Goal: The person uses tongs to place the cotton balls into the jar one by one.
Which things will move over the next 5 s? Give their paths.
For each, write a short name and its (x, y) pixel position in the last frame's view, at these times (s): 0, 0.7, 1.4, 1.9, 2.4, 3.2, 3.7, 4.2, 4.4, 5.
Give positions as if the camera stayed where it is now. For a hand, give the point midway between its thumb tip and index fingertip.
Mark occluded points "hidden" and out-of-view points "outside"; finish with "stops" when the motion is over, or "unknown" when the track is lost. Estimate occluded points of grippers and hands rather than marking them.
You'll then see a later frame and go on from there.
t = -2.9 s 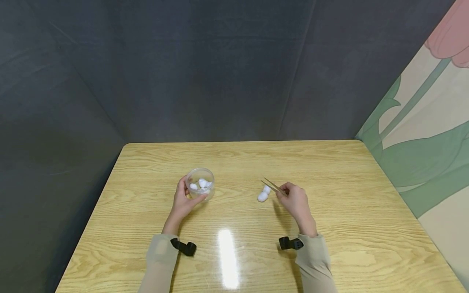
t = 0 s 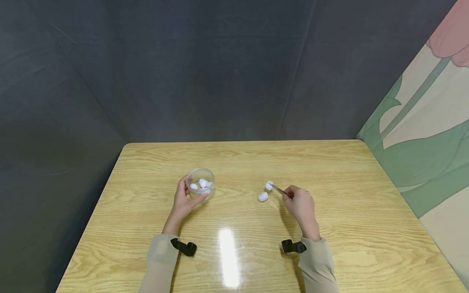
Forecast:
metal tweezers: (280, 190) (279, 188) (273, 183) (269, 181) (262, 181) (251, 177) (243, 177) (237, 177) (234, 177) (227, 177)
white cotton ball: (270, 186) (267, 181) (260, 176) (256, 176) (249, 175) (238, 172) (231, 172) (223, 173) (221, 173) (214, 173)
right hand: (290, 196) (288, 192) (281, 188) (277, 186) (271, 185) (260, 182) (253, 181) (246, 181) (243, 181) (236, 181)

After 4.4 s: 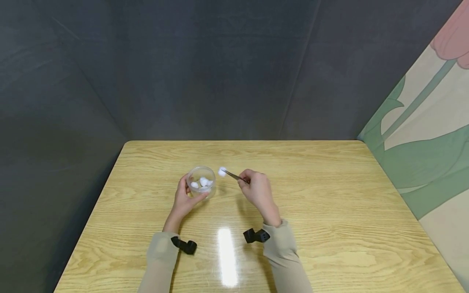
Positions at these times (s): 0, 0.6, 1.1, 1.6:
metal tweezers: (235, 177) (228, 176) (222, 179) (217, 180)
white cotton ball: (222, 172) (215, 172) (209, 175) (205, 178)
right hand: (244, 180) (237, 180) (231, 183) (228, 185)

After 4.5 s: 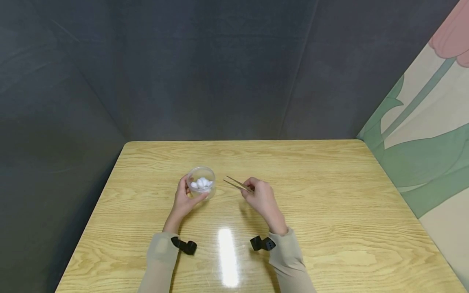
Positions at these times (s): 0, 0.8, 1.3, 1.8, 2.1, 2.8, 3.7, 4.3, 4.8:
metal tweezers: (237, 184) (251, 186) (260, 189) (270, 191) (274, 195) (276, 199) (275, 198) (273, 193) (271, 188)
white cotton ball: (263, 196) (263, 196) (263, 196) (263, 196) (263, 196) (263, 197) (262, 194) (260, 187) (257, 182)
right hand: (248, 189) (262, 191) (270, 194) (281, 196) (285, 200) (286, 205) (286, 204) (283, 198) (280, 192)

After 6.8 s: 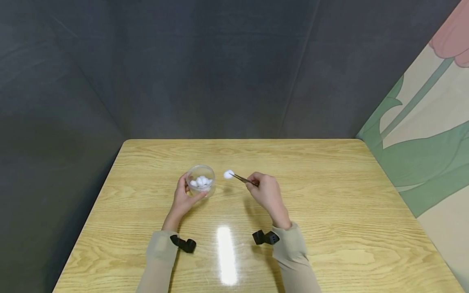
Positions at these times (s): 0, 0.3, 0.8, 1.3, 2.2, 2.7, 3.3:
metal tweezers: (243, 179) (239, 178) (234, 177) (228, 178) (221, 179) (218, 179) (216, 178)
white cotton ball: (229, 174) (225, 173) (219, 172) (212, 173) (206, 175) (203, 176) (206, 181)
right hand: (252, 184) (249, 182) (244, 181) (237, 182) (230, 183) (227, 183) (226, 183)

